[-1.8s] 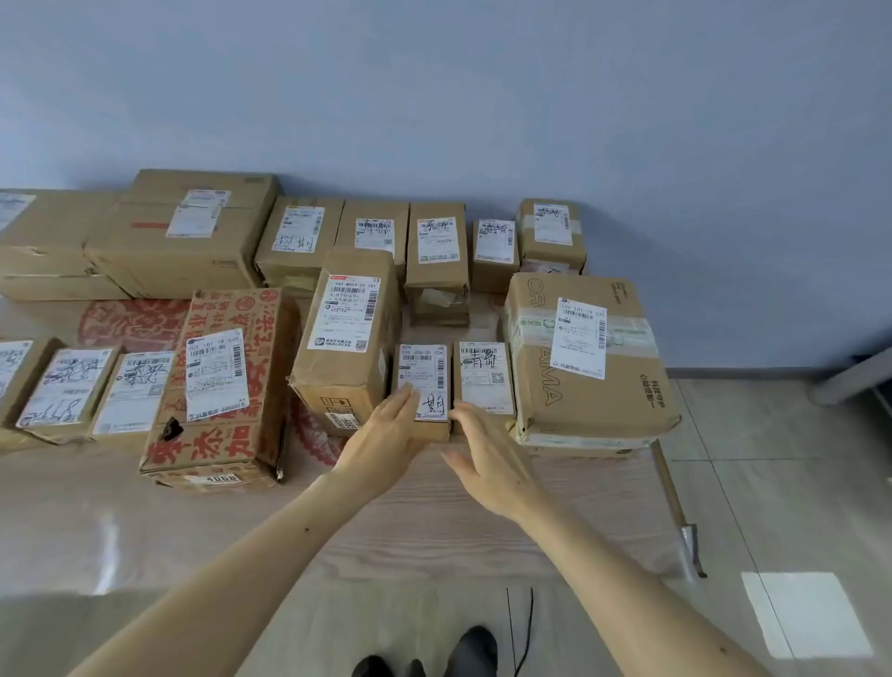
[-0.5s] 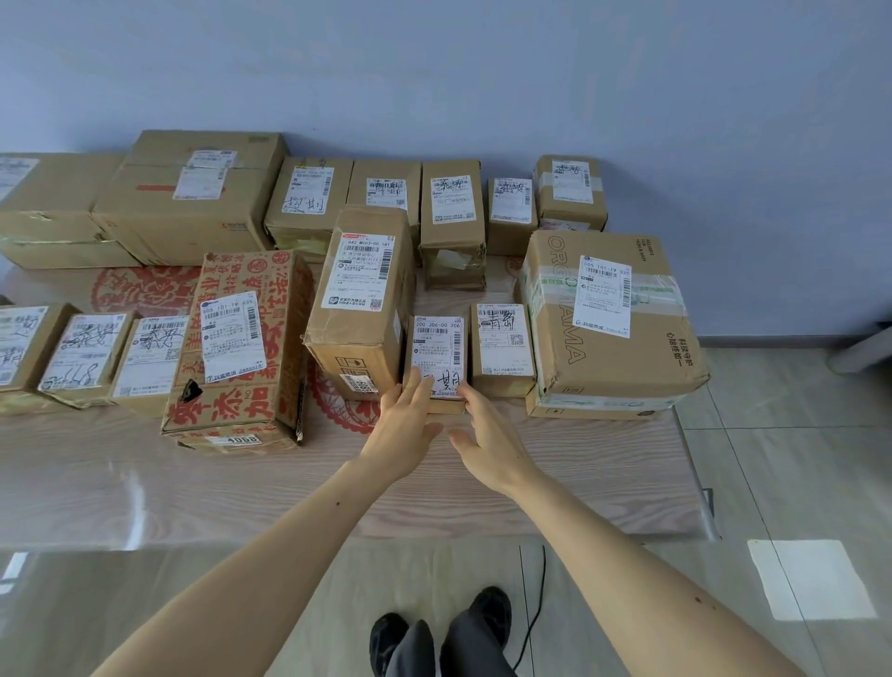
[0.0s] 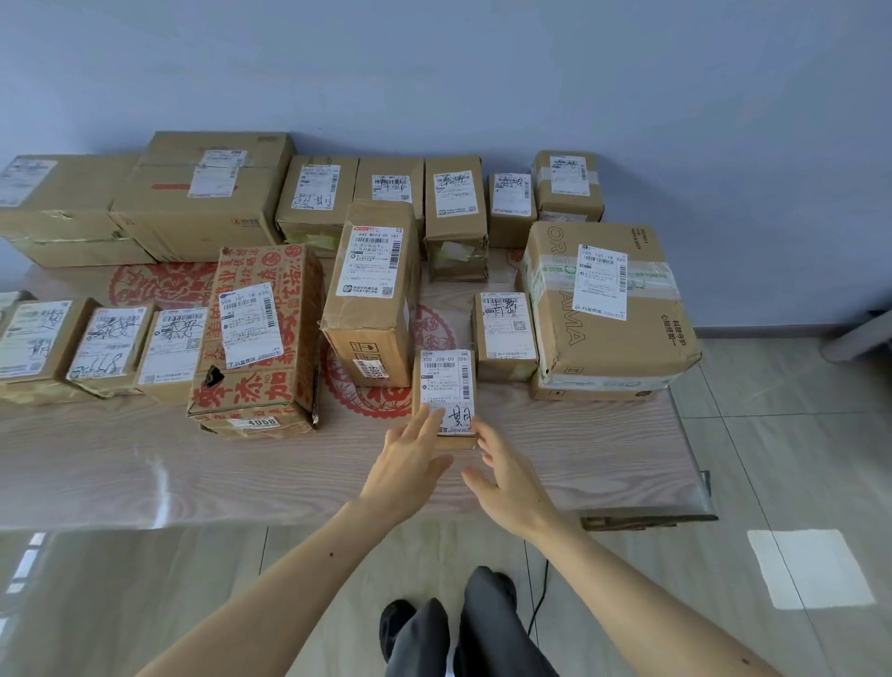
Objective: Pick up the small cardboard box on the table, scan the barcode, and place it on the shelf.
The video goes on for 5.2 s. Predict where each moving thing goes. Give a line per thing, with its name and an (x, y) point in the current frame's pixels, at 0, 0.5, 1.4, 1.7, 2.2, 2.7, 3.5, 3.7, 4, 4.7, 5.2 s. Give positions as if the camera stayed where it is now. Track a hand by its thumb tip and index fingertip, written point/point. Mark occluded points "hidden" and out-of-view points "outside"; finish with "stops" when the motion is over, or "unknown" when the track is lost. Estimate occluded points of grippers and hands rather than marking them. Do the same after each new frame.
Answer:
small cardboard box with white label: (446, 395) (444, 392) (477, 320) (560, 286) (737, 239) (827, 237) (806, 349) (783, 374) (778, 392) (753, 399) (766, 396)
gray corded barcode scanner: (702, 490) (702, 490) (702, 490) (702, 490) (702, 490) (702, 490) (702, 490) (702, 490) (714, 482) (677, 497) (705, 482)
left hand: (446, 457)/(441, 409) (433, 418)/(411, 410) (462, 354)/(445, 329) (533, 317)/(523, 283) (708, 252)/(685, 246) (830, 247)/(800, 190) (804, 355)/(791, 314) (779, 376)/(772, 338) (769, 394)/(767, 360) (746, 402)/(746, 369) (759, 398)/(757, 363)
right hand: (464, 467)/(471, 415) (459, 419)/(473, 403) (493, 365)/(505, 340) (569, 336)/(589, 305) (743, 284)/(756, 267) (819, 279)/(832, 256) (808, 383)/(808, 373) (785, 412)/(786, 405) (729, 462)/(733, 469) (669, 488)/(681, 510) (699, 475)/(709, 486)

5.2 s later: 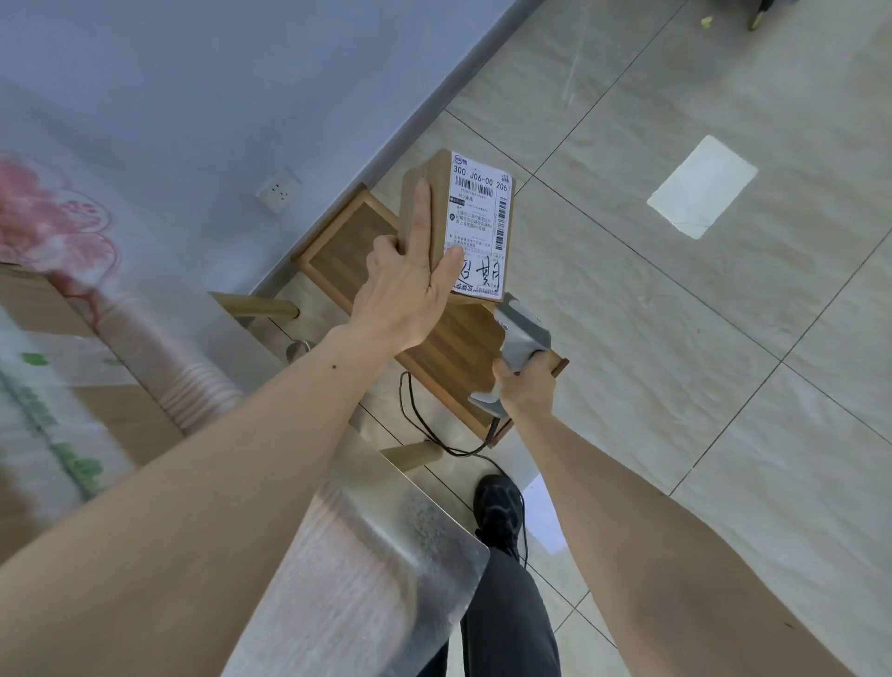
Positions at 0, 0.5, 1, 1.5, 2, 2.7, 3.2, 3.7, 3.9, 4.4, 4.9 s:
small cardboard box with white label: (466, 226) (411, 224) hidden hidden hidden hidden hidden hidden hidden hidden hidden
gray corded barcode scanner: (516, 355) (575, 313) hidden hidden hidden hidden hidden hidden hidden hidden hidden
left hand: (457, 243)/(416, 180) (401, 255)/(315, 165) unknown
right hand: (501, 360)/(524, 356) (544, 351)/(579, 331) unknown

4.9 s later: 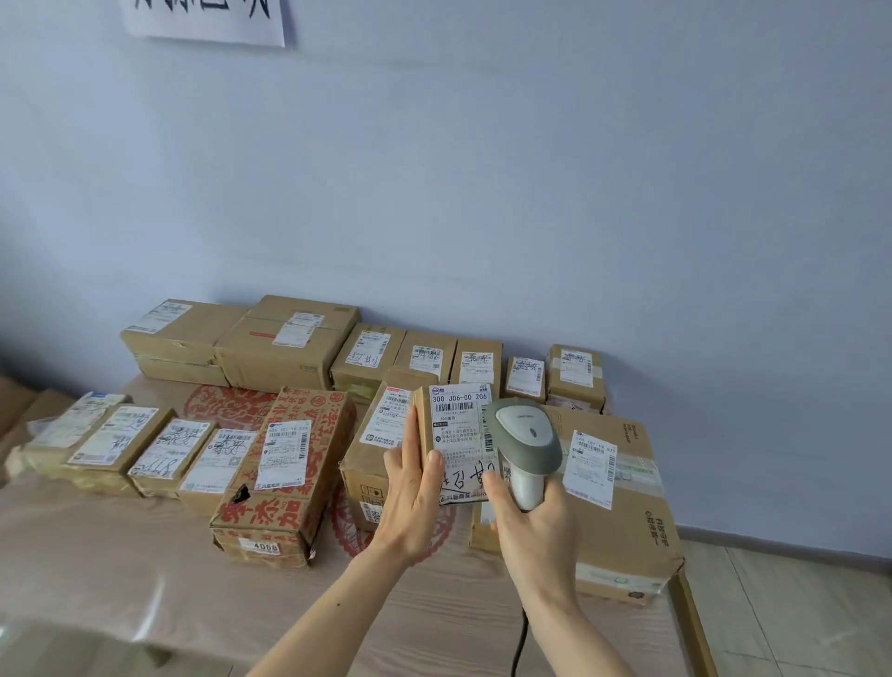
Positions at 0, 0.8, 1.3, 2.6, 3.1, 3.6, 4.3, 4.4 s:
small cardboard box with white label: (457, 442) (64, 601) outside hidden hidden hidden hidden hidden
gray corded barcode scanner: (524, 462) (210, 541) outside hidden hidden hidden hidden hidden
left hand: (439, 442)/(415, 401) (4, 652)/outside outside unknown
right hand: (485, 474)/(502, 477) (154, 600)/(180, 571) outside unknown

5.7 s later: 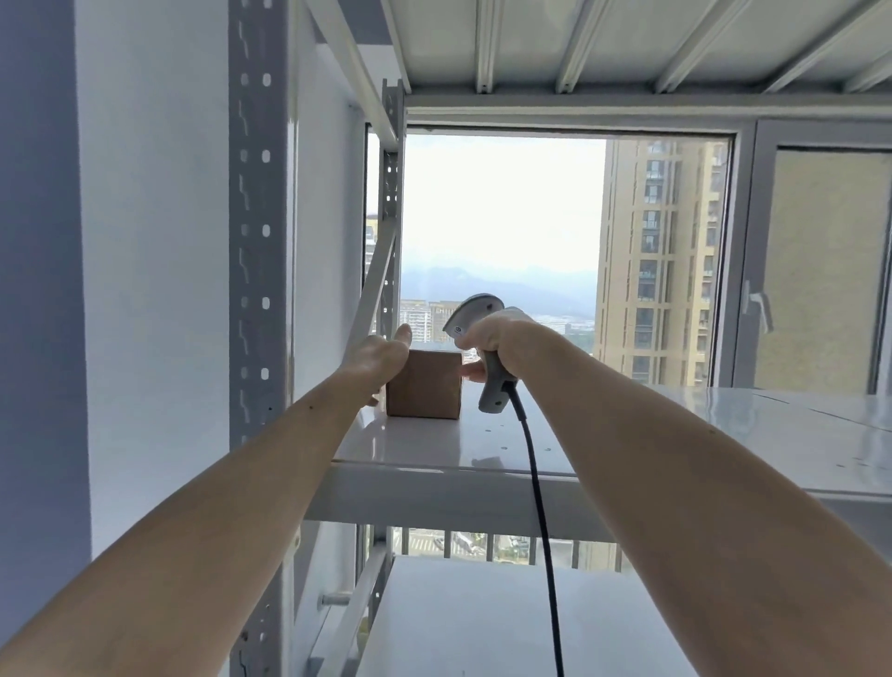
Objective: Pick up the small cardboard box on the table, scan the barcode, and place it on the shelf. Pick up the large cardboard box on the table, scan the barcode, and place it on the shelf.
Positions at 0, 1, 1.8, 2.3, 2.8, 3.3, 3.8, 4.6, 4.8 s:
small cardboard box with white label: (424, 381) (449, 398) hidden hidden hidden hidden hidden hidden hidden
gray corded barcode scanner: (488, 343) outside hidden hidden hidden hidden hidden hidden hidden
left hand: (406, 324)/(388, 345) outside/(852, 398) unknown
right hand: (458, 351)/(475, 345) outside unknown

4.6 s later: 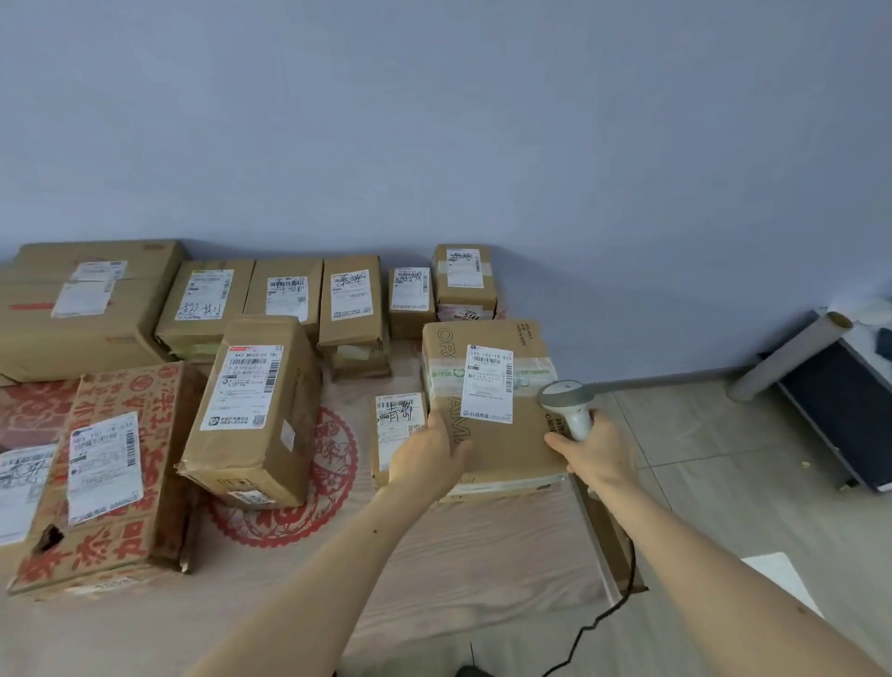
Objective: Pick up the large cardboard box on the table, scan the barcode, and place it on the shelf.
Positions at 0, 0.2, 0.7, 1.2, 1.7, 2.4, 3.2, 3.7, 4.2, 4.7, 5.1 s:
gray corded barcode scanner: (574, 416) (577, 421) (602, 444) (601, 445) (636, 434) (680, 384) (561, 383) (541, 382) (537, 378) (530, 372) (494, 349)
large cardboard box with green-printed tape: (492, 401) (497, 409) (512, 433) (510, 433) (530, 425) (516, 328) (507, 338) (498, 334) (492, 333) (487, 329) (430, 306)
left hand: (466, 437)/(436, 418) (474, 445)/(445, 425) (475, 472)/(439, 477) (492, 480)/(477, 494) (535, 481)/(501, 480) (514, 425)/(479, 396) (503, 447)/(468, 409) (495, 445)/(459, 406) (489, 442)/(456, 404) (485, 437)/(450, 400) (443, 420)/(399, 387)
right hand: (548, 434)/(571, 434) (551, 441)/(576, 443) (568, 465)/(596, 465) (573, 467)/(599, 470) (602, 455)/(629, 453) (634, 402)/(667, 413) (531, 397)/(547, 407) (513, 398)/(524, 407) (508, 395)/(521, 406) (503, 390)/(517, 404) (467, 366)/(485, 383)

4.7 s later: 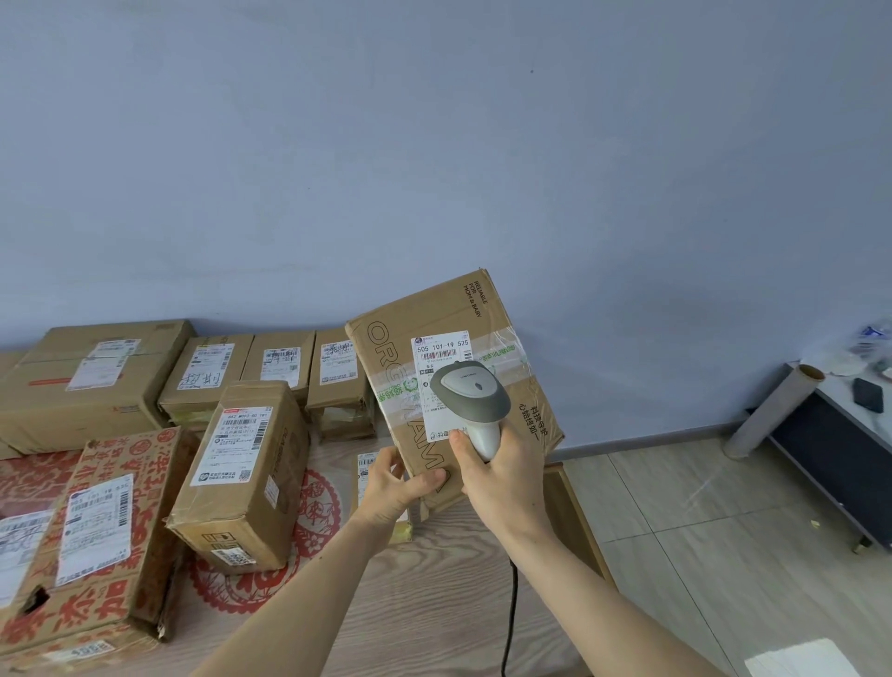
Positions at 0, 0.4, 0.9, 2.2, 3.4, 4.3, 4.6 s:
gray corded barcode scanner: (477, 413) (440, 392) (372, 416) hidden hidden hidden hidden
large cardboard box with green-printed tape: (453, 384) (400, 365) (218, 365) hidden hidden hidden hidden
left hand: (447, 478)/(421, 450) (405, 460)/(372, 437) (260, 484)/(217, 460) unknown
right hand: (454, 430)/(466, 442) (419, 407)/(434, 421) (341, 445)/(357, 449) unknown

